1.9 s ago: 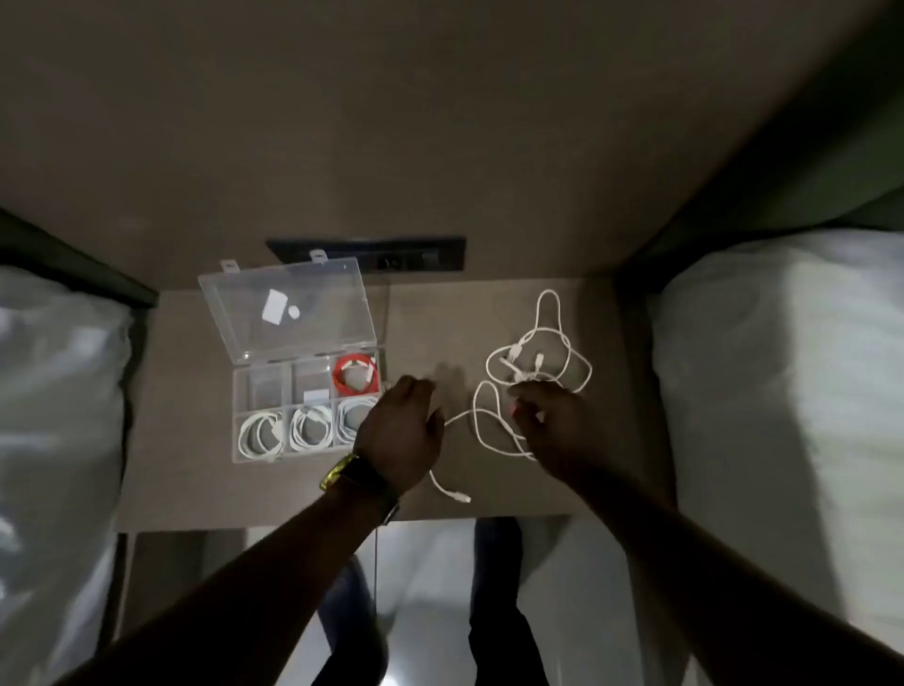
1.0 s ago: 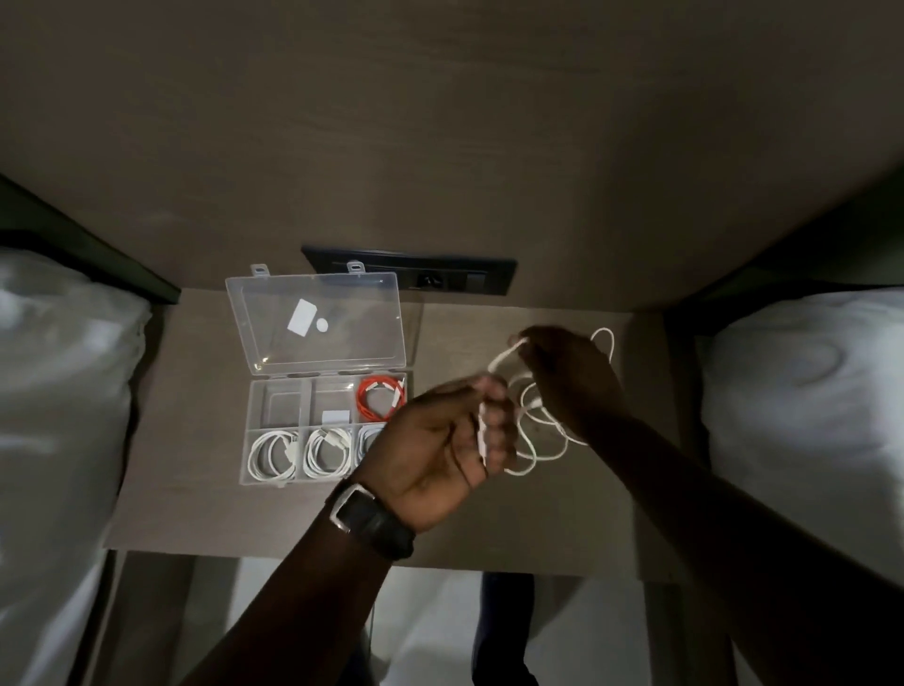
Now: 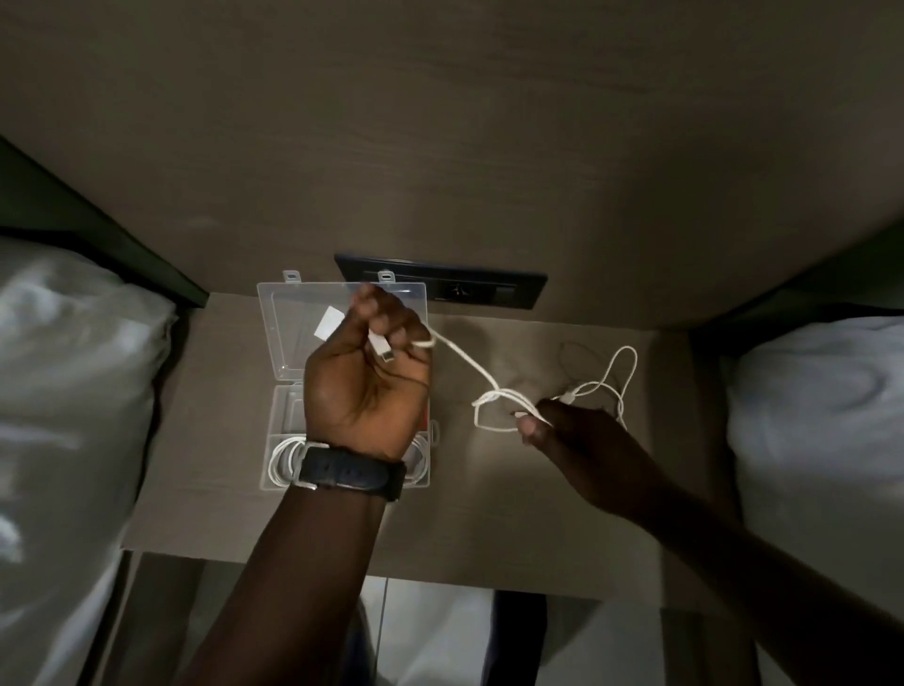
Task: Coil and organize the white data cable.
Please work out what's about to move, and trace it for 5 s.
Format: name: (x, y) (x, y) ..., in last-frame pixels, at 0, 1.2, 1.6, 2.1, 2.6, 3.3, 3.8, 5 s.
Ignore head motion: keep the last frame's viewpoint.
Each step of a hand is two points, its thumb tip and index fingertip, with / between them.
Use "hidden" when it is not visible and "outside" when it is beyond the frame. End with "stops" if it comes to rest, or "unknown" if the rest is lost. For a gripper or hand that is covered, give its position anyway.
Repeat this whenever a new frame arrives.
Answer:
white data cable: (490, 385) (560, 354) (551, 354) (541, 364) (459, 353) (508, 416) (469, 409) (426, 448)
left hand: (387, 304)/(383, 292) (477, 393)/(455, 424) (439, 383)/(449, 373) (430, 394)/(435, 404) (353, 314)/(372, 304) (494, 388)/(502, 447) (476, 409)/(492, 430) (385, 398)/(401, 447)
right hand: (526, 418)/(533, 441) (677, 296)/(666, 307) (721, 292)/(691, 311) (715, 293)/(705, 311) (585, 401)/(604, 424) (588, 284)/(598, 314) (486, 488)/(474, 487) (443, 449)/(433, 443)

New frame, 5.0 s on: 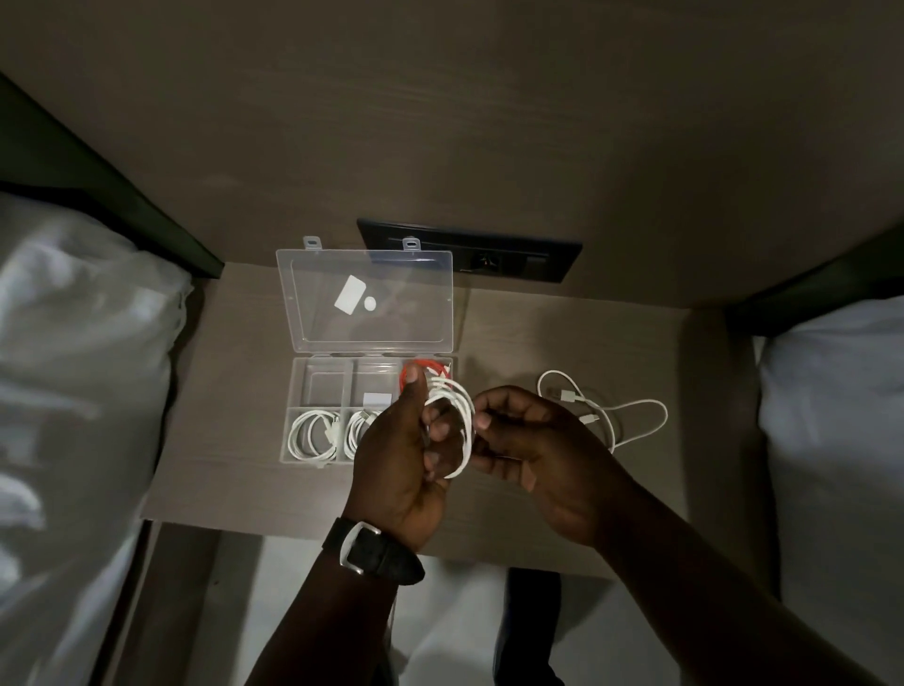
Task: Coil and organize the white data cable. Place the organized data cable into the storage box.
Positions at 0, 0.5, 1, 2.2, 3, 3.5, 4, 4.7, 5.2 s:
white data cable: (458, 417) (451, 414) (422, 413) (379, 423) (359, 379) stops
left hand: (415, 365)/(433, 415) (422, 376)/(457, 406) (377, 362)/(410, 419) (346, 390)/(378, 424) (353, 364)/(344, 356) (344, 387)/(351, 376) (355, 373)/(352, 386) (359, 384)/(360, 371) (351, 378)/(352, 366)
right hand: (475, 419)/(465, 413) (464, 435)/(465, 411) (450, 419)/(440, 407) (374, 438)/(386, 416) (377, 369)/(380, 367) (366, 385)/(379, 386) (381, 398)/(395, 394) (379, 392)/(385, 382) (383, 399)/(388, 385)

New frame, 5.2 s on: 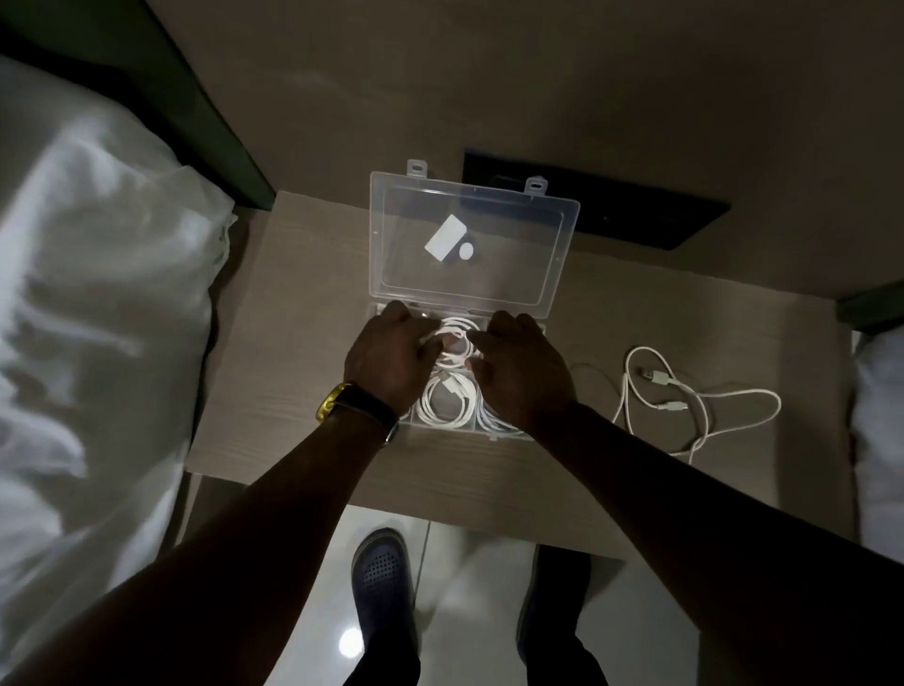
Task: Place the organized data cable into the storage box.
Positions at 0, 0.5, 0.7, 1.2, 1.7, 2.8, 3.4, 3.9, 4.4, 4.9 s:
white data cable: (455, 342) (462, 342) (454, 343) (453, 339) (463, 334) (465, 336) (462, 335) (461, 330) (464, 328) (471, 330)
left hand: (441, 336)/(438, 322) (439, 312)/(438, 317) (419, 336)/(428, 325) (433, 337)/(444, 333) (451, 346)/(453, 334) (428, 336)/(451, 324) (450, 337)/(462, 309) (455, 328)/(458, 306) (435, 319)/(443, 309) (485, 363)/(494, 356)
right hand: (475, 363)/(479, 348) (589, 376)/(581, 370) (593, 400)/(584, 396) (463, 346)/(455, 339) (468, 352)/(480, 338) (475, 362)/(477, 336) (475, 358)/(472, 327) (491, 349)/(475, 326) (497, 350)/(482, 317) (648, 401)/(660, 420)

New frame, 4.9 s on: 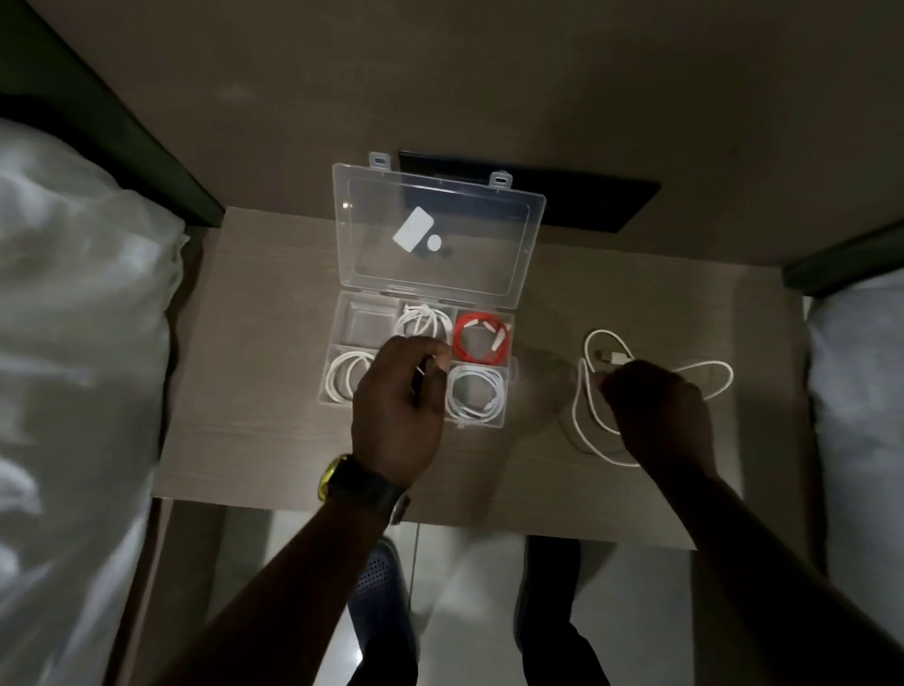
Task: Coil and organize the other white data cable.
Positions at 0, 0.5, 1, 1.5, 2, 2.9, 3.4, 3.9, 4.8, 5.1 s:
white data cable: (633, 382) (655, 392) (805, 366) (748, 369) (678, 411) (555, 437) (483, 472) (414, 517) (334, 466) (326, 477)
left hand: (433, 359)/(442, 352) (629, 438)/(651, 402) (681, 441)/(675, 463) (650, 424)/(644, 463) (643, 399)/(660, 436) (459, 335)/(478, 363) (387, 391)/(439, 436) (400, 458)/(428, 574) (250, 383)/(271, 485) (271, 396)/(317, 445)
right hand: (603, 382)/(617, 399) (642, 431)/(628, 414) unknown

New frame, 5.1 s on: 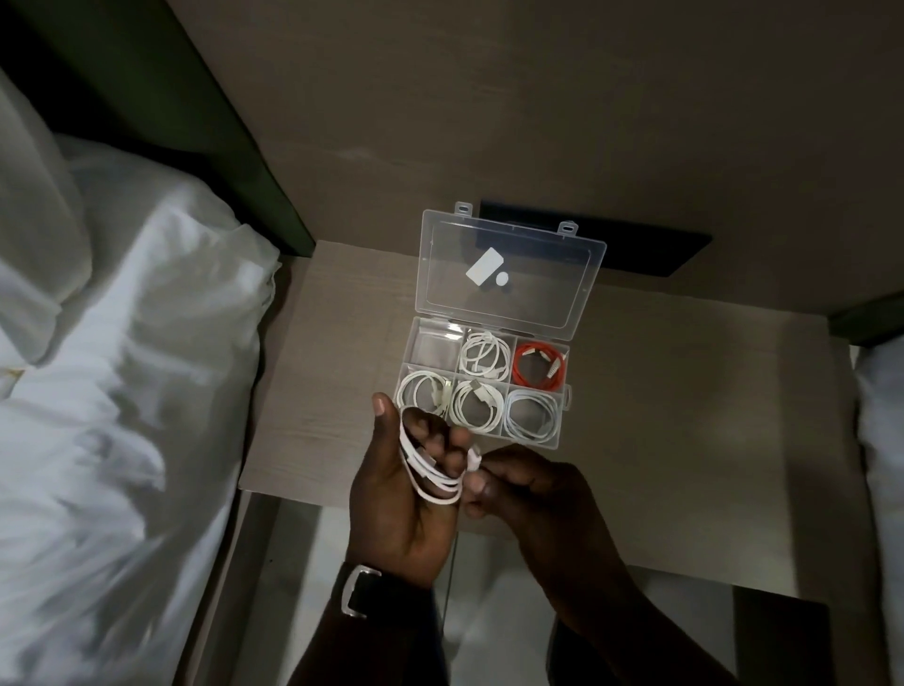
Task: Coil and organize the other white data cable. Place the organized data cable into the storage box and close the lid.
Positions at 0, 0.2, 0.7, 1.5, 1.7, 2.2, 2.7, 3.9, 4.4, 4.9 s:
white data cable: (431, 465) (448, 472) (459, 461) (438, 345) (436, 344) (435, 348) (432, 349) (436, 350) stops
left hand: (383, 398)/(422, 439) (411, 400)/(421, 461) (438, 375)/(433, 453) (405, 341)/(413, 337) (405, 339)/(408, 328) (411, 345)/(415, 340) (394, 354)/(404, 353) (422, 349)/(428, 350) (430, 355)/(432, 343) (438, 262)/(421, 234)
right hand: (465, 479)/(456, 470) (461, 509)/(474, 490) (467, 483)/(450, 457) (450, 330)/(451, 319) (450, 334)/(446, 308) (449, 337)/(444, 324) (452, 336)/(454, 342) (447, 369)/(457, 355) (456, 386)/(455, 331) (622, 254)/(610, 255)

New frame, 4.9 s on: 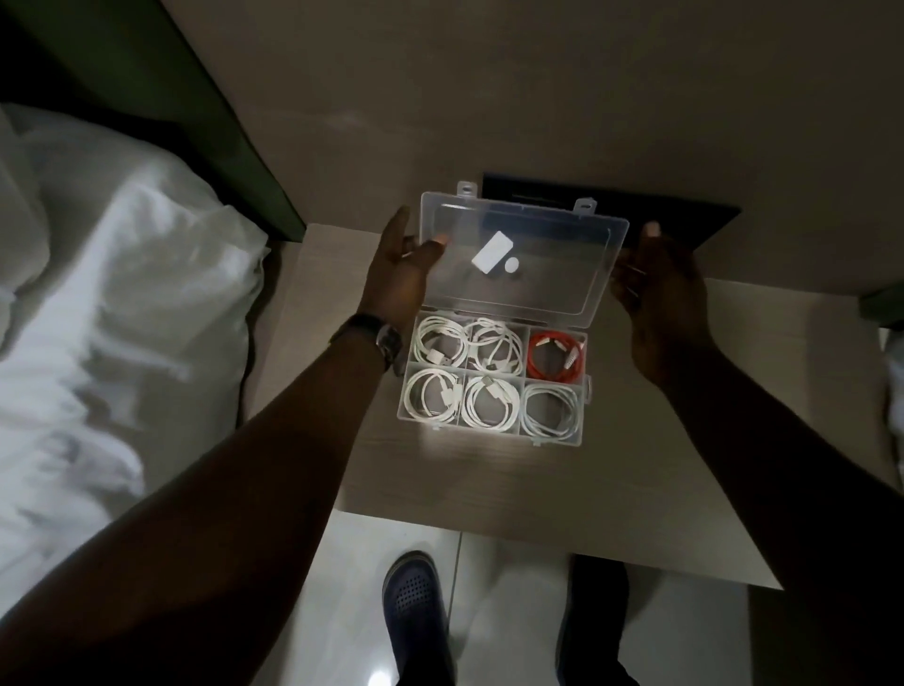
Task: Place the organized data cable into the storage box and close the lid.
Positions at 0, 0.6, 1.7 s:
clear plastic storage box with hinged lid: (506, 318) (499, 378) (502, 372)
left hand: (441, 242)/(421, 212) (460, 434)/(441, 370) (453, 424)/(442, 369)
right hand: (646, 229)/(631, 231) (538, 448)/(557, 403) (545, 436)/(562, 400)

